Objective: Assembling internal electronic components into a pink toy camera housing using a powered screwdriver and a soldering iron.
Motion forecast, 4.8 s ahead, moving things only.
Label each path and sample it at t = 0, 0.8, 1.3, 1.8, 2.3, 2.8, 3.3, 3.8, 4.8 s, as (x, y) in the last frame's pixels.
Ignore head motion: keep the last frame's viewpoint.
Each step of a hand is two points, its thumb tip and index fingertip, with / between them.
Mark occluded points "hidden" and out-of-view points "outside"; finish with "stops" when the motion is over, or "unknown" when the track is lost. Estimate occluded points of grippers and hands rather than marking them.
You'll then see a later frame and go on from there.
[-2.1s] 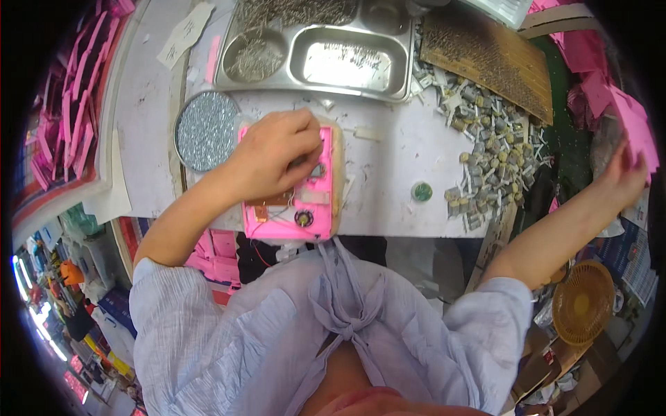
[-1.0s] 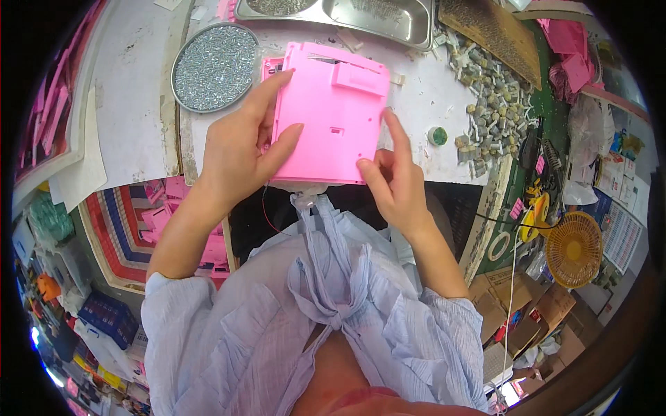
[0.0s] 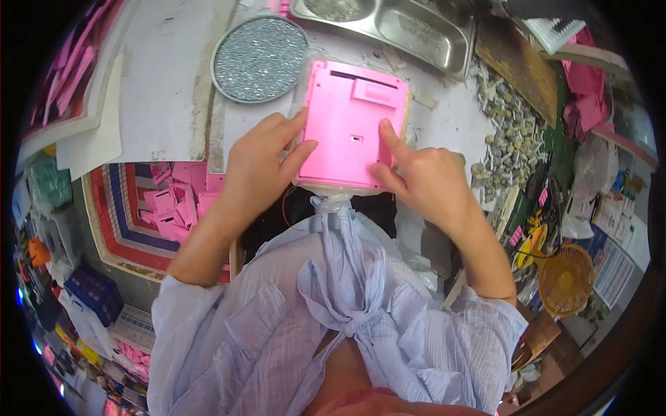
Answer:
left hand: (305, 141)/(304, 119) (240, 59)/(233, 63) (318, 84)/(299, 90) (336, 93)/(315, 91) (387, 139)/(384, 127) (248, 76)/(243, 73) (245, 63)/(229, 72) (331, 152)/(333, 147) (365, 142)/(364, 136)
right hand: (379, 169)/(386, 125) (271, 48)/(276, 42) (355, 44)/(360, 35) (405, 83)/(405, 76) (425, 91)/(422, 78) (341, 45)/(345, 46) (257, 39)/(263, 37) (387, 163)/(389, 155) unknown

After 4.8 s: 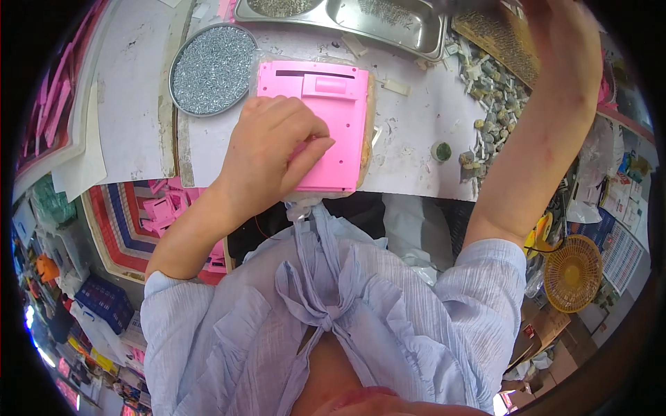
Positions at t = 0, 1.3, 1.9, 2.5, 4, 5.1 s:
grey electric screwdriver: hidden (517, 131) (523, 133) (556, 172) (471, 265) (440, 189)
left hand: (322, 142)/(318, 136) (319, 128)/(313, 122) (320, 131)/(311, 124) (340, 141)/(345, 120) (319, 154)/(311, 147) (322, 162)/(321, 151)

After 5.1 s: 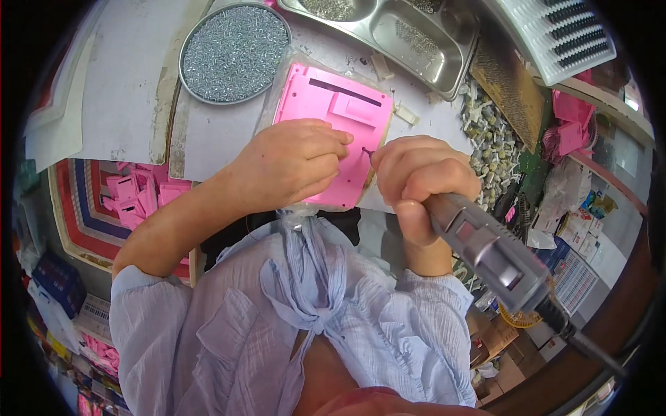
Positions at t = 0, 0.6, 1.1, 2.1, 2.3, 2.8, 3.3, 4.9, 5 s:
grey electric screwdriver: (479, 245) (518, 121) (557, 170) (414, 17) (416, 24) (380, 48) (429, 114) (242, 372) (240, 368)
left hand: (328, 176)/(331, 166) (328, 179)/(328, 170) (323, 157)/(334, 146) (227, 65)/(221, 63) (231, 56)/(219, 63) (250, 98)/(243, 94) (274, 115)/(269, 109) (270, 186)/(286, 167) (270, 184)/(288, 164)
right hand: (391, 221)/(407, 199) (429, 112)/(440, 111) (521, 278)/(509, 205) (333, 24)/(343, 20) (315, 17)/(325, 27) (302, 88)/(335, 74) (381, 137)/(326, 66) (271, 291)/(282, 251) (263, 284)/(278, 249)

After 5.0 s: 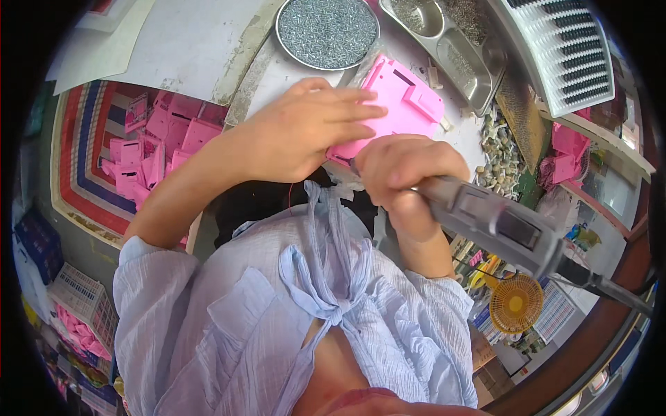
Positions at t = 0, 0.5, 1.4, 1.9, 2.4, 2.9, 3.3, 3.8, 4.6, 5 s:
pink plastic back cover: (387, 114) (387, 114) (387, 114) (130, 132) hidden hidden hidden hidden hidden hidden
grey electric screwdriver: (479, 213) (568, 234) (524, 220) (575, 223) (580, 153) (575, 114) stops
pink housing with circuit board: hidden hidden hidden hidden hidden hidden (407, 13) (388, 124) (381, 123) (378, 121)
left hand: (333, 151)/(361, 135) (355, 133)/(388, 126) (392, 139)/(414, 129) (116, 148)/(114, 152) unknown
right hand: (394, 203)/(399, 180) (533, 211)/(531, 181) (474, 189)/(472, 181) (558, 201)/(554, 185) (554, 154)/(574, 136) (490, 163)/(514, 139) (434, 79)/(422, 35) (424, 129)/(416, 139) (421, 149)/(420, 159) (400, 231)/(398, 220)

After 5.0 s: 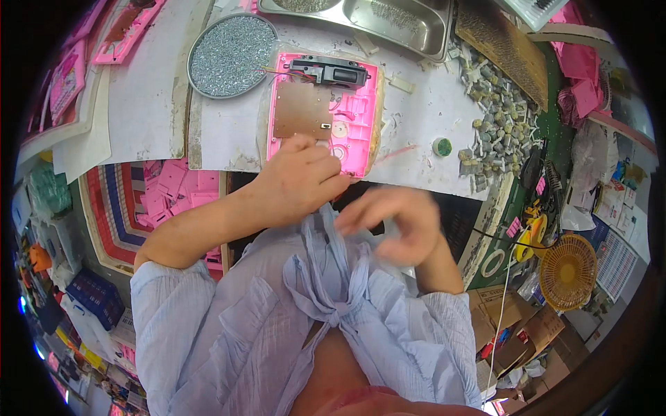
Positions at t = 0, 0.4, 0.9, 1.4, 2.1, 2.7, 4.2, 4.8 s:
small white plastic plunger: (401, 84) (401, 84) (401, 84) (401, 84) (401, 84) (401, 84) (426, 102) (432, 135)
left hand: (324, 197)/(349, 179) (268, 178)/(262, 174) (271, 198)/(269, 184) (275, 180)/(274, 170) (276, 175)/(273, 165) (278, 177)/(274, 166) (345, 20)/(348, 12) (378, 71)/(382, 69)
right hand: (360, 227)/(355, 215) (316, 175)/(307, 154) (285, 182)/(288, 169) outside unknown

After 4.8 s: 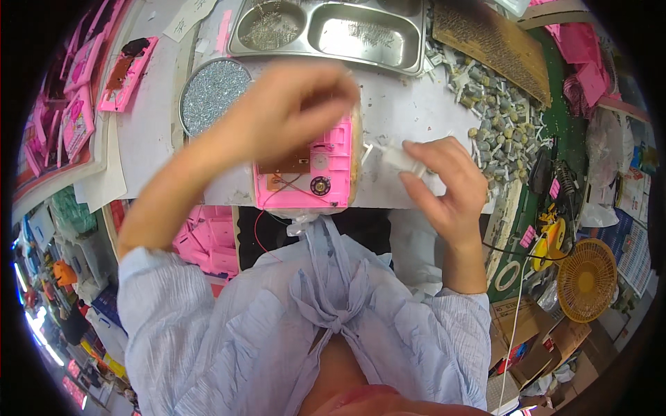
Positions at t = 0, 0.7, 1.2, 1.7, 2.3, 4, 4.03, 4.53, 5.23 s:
small white plastic plunger: (400, 159) (392, 193) (335, 164) (326, 162) (334, 164) (322, 164) (322, 164) hidden hidden
small olive-grey button part: hidden hidden hidden hidden (470, 109) (463, 169) (457, 167) (434, 161) (351, 184)
left hand: (340, 100)/(345, 95) (339, 163)/(336, 156) (297, 160)/(295, 153) (306, 163)/(303, 154) (313, 172)/(323, 159) (486, 33)/(479, 27) (493, 38)/(488, 34) (349, 183)/(357, 172) (336, 198)/(332, 181)
right hand: (400, 174)/(407, 146) (389, 209)/(396, 181) (353, 174)/(350, 158) (337, 171)/(340, 162) (461, 108)/(467, 101) (456, 184)/(465, 163) (454, 183)/(462, 163) (441, 170)/(436, 151) (353, 196)/(350, 163)

